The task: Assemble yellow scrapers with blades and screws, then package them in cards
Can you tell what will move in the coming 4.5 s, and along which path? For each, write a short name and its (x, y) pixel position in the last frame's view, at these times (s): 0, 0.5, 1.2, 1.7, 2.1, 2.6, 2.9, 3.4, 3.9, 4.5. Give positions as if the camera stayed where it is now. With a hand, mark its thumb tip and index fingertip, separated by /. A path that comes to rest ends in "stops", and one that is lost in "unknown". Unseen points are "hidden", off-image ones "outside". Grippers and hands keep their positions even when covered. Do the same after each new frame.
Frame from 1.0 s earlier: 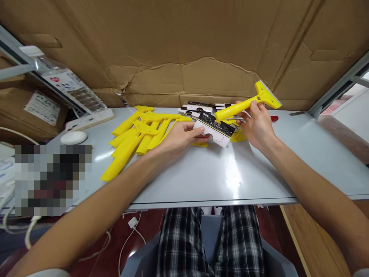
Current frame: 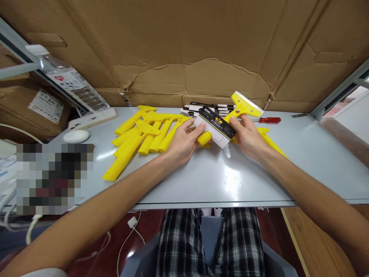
yellow scraper with fitted blade: (227, 121) (218, 127) (220, 144) (216, 146) (221, 156) (221, 160) (219, 163) (219, 162) (218, 164) (218, 164)
black and white packaging card: (215, 127) (215, 125) (224, 118) (209, 119) (211, 128) (210, 136) (215, 136) (216, 136) (215, 140) (215, 140)
left hand: (209, 123)/(206, 122) (213, 129)/(200, 117) (217, 134)/(218, 129) (209, 124)/(205, 125) (210, 130)/(205, 124) (206, 137)/(208, 132) (209, 137)/(212, 140) (210, 144)/(214, 137) (193, 167)/(195, 155) (198, 173)/(199, 154)
right hand: (228, 115)/(228, 118) (215, 135)/(219, 121) (231, 115)/(237, 113) (207, 146)/(211, 135) (213, 159)/(217, 155) (216, 162)/(213, 142) (214, 160)/(212, 146) (214, 155)/(214, 146) (227, 166)/(227, 152) (228, 176)/(234, 154)

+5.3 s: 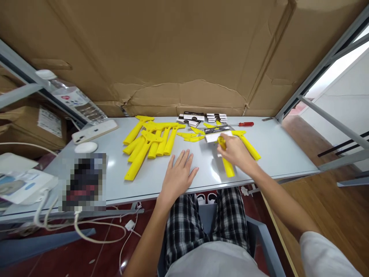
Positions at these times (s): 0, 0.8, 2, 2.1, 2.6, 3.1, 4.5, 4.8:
yellow scraper with fitted blade: (225, 155) (267, 136) (261, 130) stops
black and white packaging card: (218, 134) (261, 124) (258, 122) stops
yellow scraper handle: (247, 144) (247, 144) (248, 146) (246, 145) (207, 139) (208, 145) (209, 149) (209, 149)
metal scraper blade: hidden hidden hidden hidden hidden hidden (221, 128) (213, 129)
left hand: (196, 168)/(194, 155) (195, 168)/(193, 155) (192, 126)/(193, 128) (197, 127)/(197, 129) (207, 130)/(206, 132) (209, 133)/(208, 135) (210, 135)/(207, 138) (210, 135)/(208, 138)
right hand: (220, 145)/(220, 140) (263, 130)/(264, 127) (242, 142)/(242, 129) (240, 143)/(240, 127) (202, 138)/(206, 120) (214, 129)/(215, 125) (226, 130)/(227, 134) (222, 131)/(223, 135)

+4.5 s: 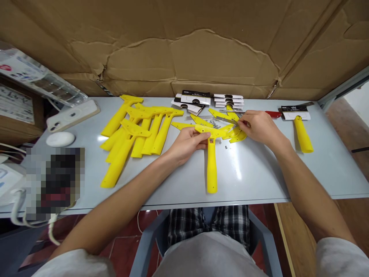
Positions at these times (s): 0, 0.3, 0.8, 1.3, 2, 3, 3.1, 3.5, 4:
yellow scraper handle: (212, 155) (212, 155) (211, 156) (211, 160) (204, 171) (216, 155) (216, 155) (215, 156) (209, 158)
metal scraper blade: (234, 119) (222, 121) (216, 126) (211, 129) (216, 143) (209, 125) stops
left hand: (215, 133)/(212, 135) (215, 134)/(213, 135) (216, 133)/(214, 135) (220, 136)/(215, 138) (224, 153)/(216, 155) (213, 126)/(212, 133) (214, 127)/(212, 133) (214, 128)/(212, 133) (210, 128)/(206, 132)
right hand: (241, 122)/(241, 128) (235, 125)/(236, 131) (227, 130)/(228, 135) (213, 141)/(216, 143) (220, 133)/(214, 116) (222, 126)/(225, 124) (221, 127)/(225, 124) (219, 128)/(227, 127) (218, 130)/(221, 128)

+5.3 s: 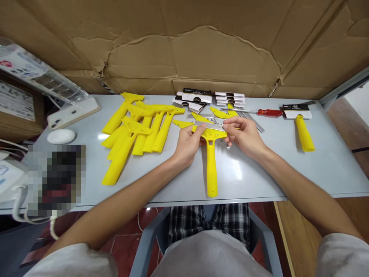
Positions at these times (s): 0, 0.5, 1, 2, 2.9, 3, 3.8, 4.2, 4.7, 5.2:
yellow scraper handle: (211, 158) (205, 157) (211, 153) (220, 154) (223, 155) (223, 156) (224, 153) (221, 157) (224, 156) (225, 155)
metal scraper blade: (209, 125) (209, 123) (210, 122) (211, 125) (213, 125) (214, 127) (214, 125) (214, 128) (216, 126) (218, 127)
left hand: (210, 122)/(209, 130) (217, 134)/(209, 126) (218, 131)/(213, 124) (209, 126)/(201, 120) (209, 127)/(204, 121) (209, 129)/(204, 123) (208, 127)/(209, 126) (209, 128)/(210, 123) (211, 129)/(211, 130) (209, 130)/(204, 116)

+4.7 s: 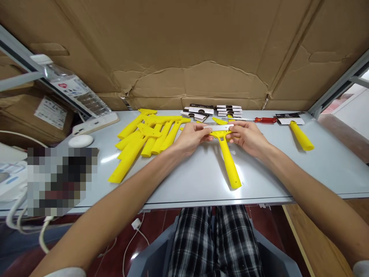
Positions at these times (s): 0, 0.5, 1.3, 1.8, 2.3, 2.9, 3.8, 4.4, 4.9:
metal scraper blade: (218, 128) (220, 128) (220, 125) (224, 121) (223, 123) (222, 124) (221, 124) (225, 126) (224, 126)
yellow blade clamp plate: hidden hidden hidden (202, 134) (201, 134) (201, 134) (200, 109) (217, 128) (216, 131)
left hand: (214, 130)/(214, 131) (212, 130)/(207, 120) (206, 121)/(203, 120) (205, 136)/(207, 133) unknown
right hand: (227, 128)/(227, 124) (228, 130)/(227, 128) (230, 129)/(231, 129) (234, 125)/(235, 127) (234, 126)/(234, 127) (233, 127)/(232, 128) (233, 127)/(232, 128) (230, 130)/(230, 131) (229, 130)/(228, 131)

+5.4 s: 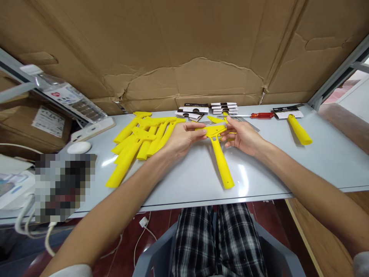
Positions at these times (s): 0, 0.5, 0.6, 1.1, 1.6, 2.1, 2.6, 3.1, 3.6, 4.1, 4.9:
yellow scraper handle: (220, 154) (219, 156) (219, 155) (219, 155) (219, 154) (212, 157) (210, 158) (206, 153) (207, 157) (206, 158) (207, 161)
metal scraper blade: (216, 125) (214, 126) (214, 124) (215, 124) (215, 124) (213, 125) (213, 127) (206, 123) (209, 126) stops
yellow blade clamp plate: (212, 131) (211, 131) (212, 130) (213, 130) (214, 130) (210, 131) (211, 131) (206, 127) (208, 131) (209, 132) (211, 132)
left hand: (209, 131)/(206, 127) (209, 131)/(206, 124) (207, 127)/(206, 127) (204, 128)/(205, 132) (213, 128)/(210, 133) (216, 131)/(217, 137) (218, 134)/(212, 141) (212, 129)/(206, 137) (216, 133)/(211, 142) (216, 135)/(211, 143) (220, 134)/(212, 145)
right hand: (224, 118)/(222, 128) (222, 128)/(220, 131) (223, 126)/(221, 130) (220, 126)/(221, 131) (222, 128)/(223, 131) (217, 130)/(217, 134) (237, 114)/(237, 117) (225, 139)/(219, 140) (224, 141)/(225, 143) (226, 138)/(225, 142) (221, 129)/(217, 130)

